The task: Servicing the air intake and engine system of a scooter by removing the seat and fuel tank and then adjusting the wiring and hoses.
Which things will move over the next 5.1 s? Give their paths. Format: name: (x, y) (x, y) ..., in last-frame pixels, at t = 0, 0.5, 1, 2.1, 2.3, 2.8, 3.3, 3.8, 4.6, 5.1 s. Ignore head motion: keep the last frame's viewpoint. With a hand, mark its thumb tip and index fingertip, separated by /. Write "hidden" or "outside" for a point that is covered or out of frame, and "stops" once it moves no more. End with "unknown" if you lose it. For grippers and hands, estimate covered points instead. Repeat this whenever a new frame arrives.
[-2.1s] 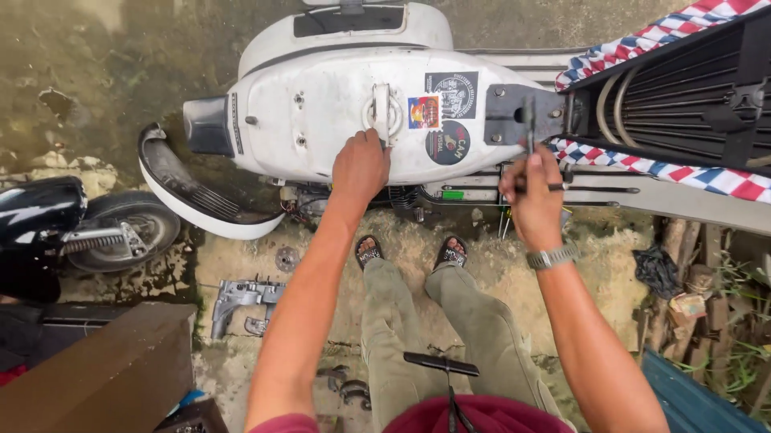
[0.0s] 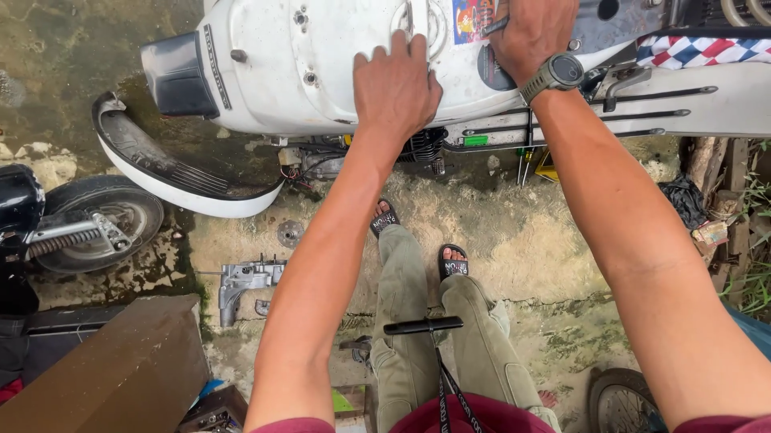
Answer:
black T-handle socket wrench: hidden hidden hidden outside outside outside outside (492, 3) (492, 18) (492, 18)
white hinged fuel cap: (418, 20) (418, 20) (427, 12) outside outside outside (425, 23) (433, 25) stops
black fuel cap locking knob: hidden hidden (421, 86) (421, 86) (421, 86) (421, 86) (421, 86) (421, 86) (434, 85) (428, 70)
left hand: (438, 65)/(407, 47) (455, 82)/(412, 111) (441, 4)/(408, 8) outside outside outside (427, 44)/outside (436, 50)/outside (431, 58)/outside (421, 35)/outside

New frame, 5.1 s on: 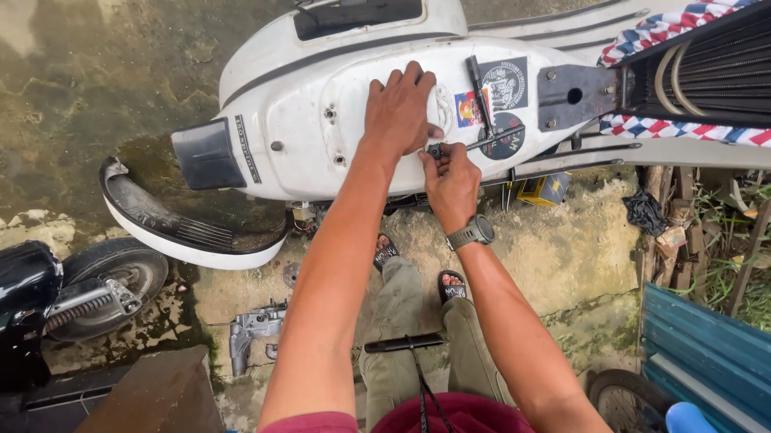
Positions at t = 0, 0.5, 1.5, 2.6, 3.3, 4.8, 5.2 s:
black fuel cap locking knob: (435, 150) (435, 154) (434, 154) (431, 147) hidden (428, 126) (428, 126)
left hand: (425, 121)/(427, 87) (416, 111)/(427, 83) (418, 110)/(428, 82) (425, 104)/(432, 80) unknown
right hand: (423, 153)/(442, 145) (423, 150)/(443, 148) (427, 156)/(433, 141) (438, 152)/(443, 149) (415, 153)/(450, 144) outside (350, 50)/(357, 61)

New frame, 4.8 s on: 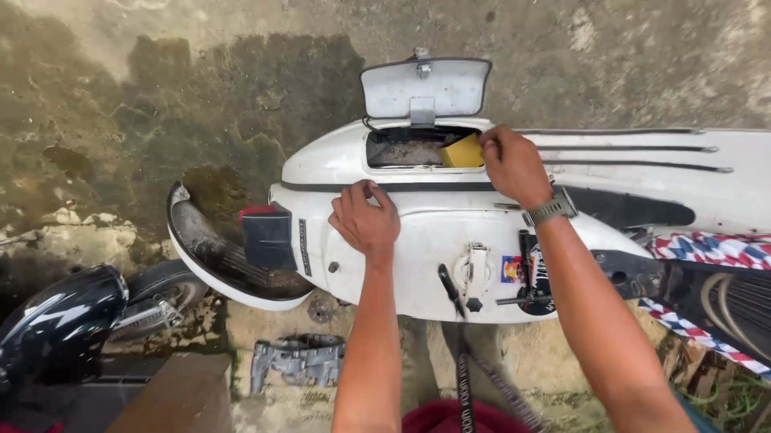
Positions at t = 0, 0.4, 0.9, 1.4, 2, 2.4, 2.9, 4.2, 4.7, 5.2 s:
left hand: (371, 187)/(371, 188) (369, 187)/(367, 183) (368, 191)/(366, 183) (371, 190)/(368, 180) (370, 188)/(368, 176) (370, 189)/(368, 174) (367, 185)/(365, 172) (362, 181)/(364, 157) unknown
right hand: (487, 147)/(480, 145) (409, 149)/(413, 156) (417, 167)/(421, 162) (433, 155)/(430, 150) (440, 149)/(432, 140) (439, 159)/(438, 151) (402, 160)/(414, 150) unknown

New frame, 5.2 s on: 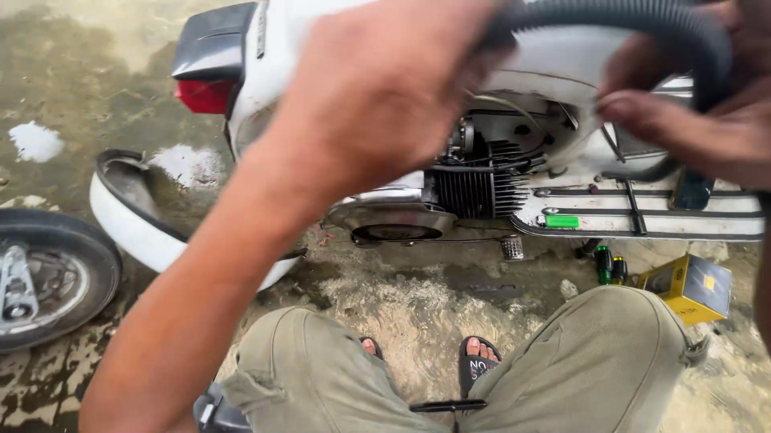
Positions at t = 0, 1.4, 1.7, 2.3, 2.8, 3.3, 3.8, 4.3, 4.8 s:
black corrugated tube: (681, 30) (378, 175) (385, 172) (383, 180) (370, 189) (348, 185) (349, 176) stops
bundle of coloured wires: hidden (320, 211) (318, 214) (338, 207) (339, 206) (337, 208) (341, 208) (330, 203) (332, 204)
left hand: (515, 64)/(515, 33) (332, 209)/(325, 197) (286, 216)/(294, 213) (337, 227)/(345, 222) (342, 224)/(348, 218) (338, 224)/(348, 218) (347, 228)/(341, 226) (335, 217)/(318, 210) (334, 214)/(324, 210)
right hand: (593, 110)/(609, 8) (368, 182)/(354, 160) (384, 185)/(379, 160) (389, 194)/(382, 172) (367, 204)/(357, 179) (347, 193)/(334, 183) (341, 191)/(339, 175) (340, 185)/(328, 181) (343, 190)/(329, 187)

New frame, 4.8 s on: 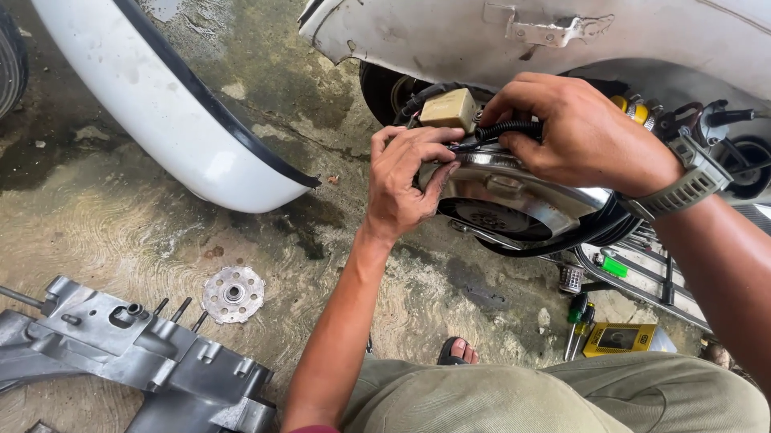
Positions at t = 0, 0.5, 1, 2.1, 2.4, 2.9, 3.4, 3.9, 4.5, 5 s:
black corrugated tube: (530, 127) (541, 125) (511, 148) (529, 137) (503, 148) (501, 136) (498, 131) (481, 132) (493, 128) (513, 124)
bundle of coloured wires: (458, 147) (462, 148) (477, 150) (462, 151) (459, 154) (446, 145) (440, 143) (438, 147) (438, 147) (451, 141)
left hand: (460, 162)/(452, 151) (485, 155)/(479, 131) (488, 150)/(491, 144) (482, 147)/(476, 144) (482, 145)/(474, 143) (476, 138)/(470, 130) (470, 130)/(465, 129) (469, 133)/(463, 133) (469, 134)/(462, 132) (476, 142)/(486, 106)
right hand: (513, 138)/(488, 124) (511, 136)/(491, 123) (520, 148)/(494, 145) (511, 148)/(498, 139) (500, 148)/(494, 141) (516, 139)/(493, 128) (493, 141)/(492, 120) (473, 194)/(475, 117) (524, 130)/(506, 121) (520, 138)/(498, 111)

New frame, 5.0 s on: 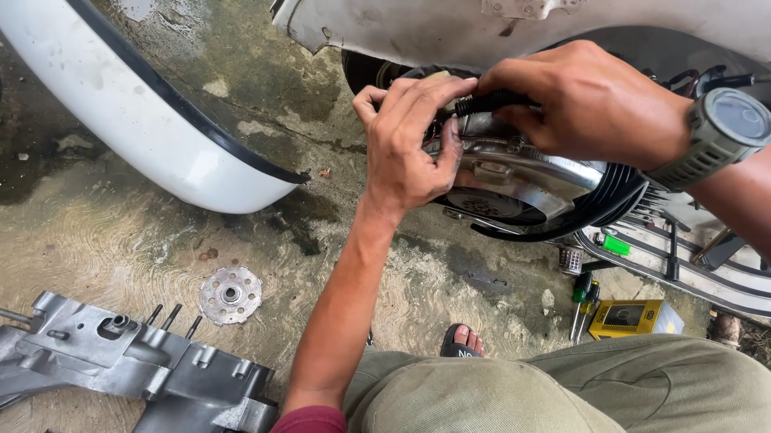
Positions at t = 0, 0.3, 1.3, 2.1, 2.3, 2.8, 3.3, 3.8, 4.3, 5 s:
black corrugated tube: (500, 101) (544, 90) (550, 83) (573, 117) (575, 130) (575, 118) (546, 108) (525, 109) (525, 110) (547, 107)
bundle of coloured wires: (436, 124) hidden hidden hidden hidden hidden hidden hidden (425, 136) hidden
left hand: (462, 123)/(470, 84) (489, 109)/(487, 85) (495, 118)/(488, 103) (508, 127)/(515, 100) (510, 133)/(519, 108) (498, 127)/(505, 101) (499, 126)/(500, 108) (501, 125)/(494, 114) (464, 142)/(450, 101) (493, 113)/(506, 85)
right hand: (509, 116)/(484, 88) (530, 110)/(516, 86) (522, 106)/(508, 86) (562, 142)/(588, 127) (572, 155)/(602, 136) (544, 140)/(535, 109) (520, 119)/(510, 104) (526, 113)/(507, 102) (532, 118)/(506, 100) (545, 128)/(529, 82)

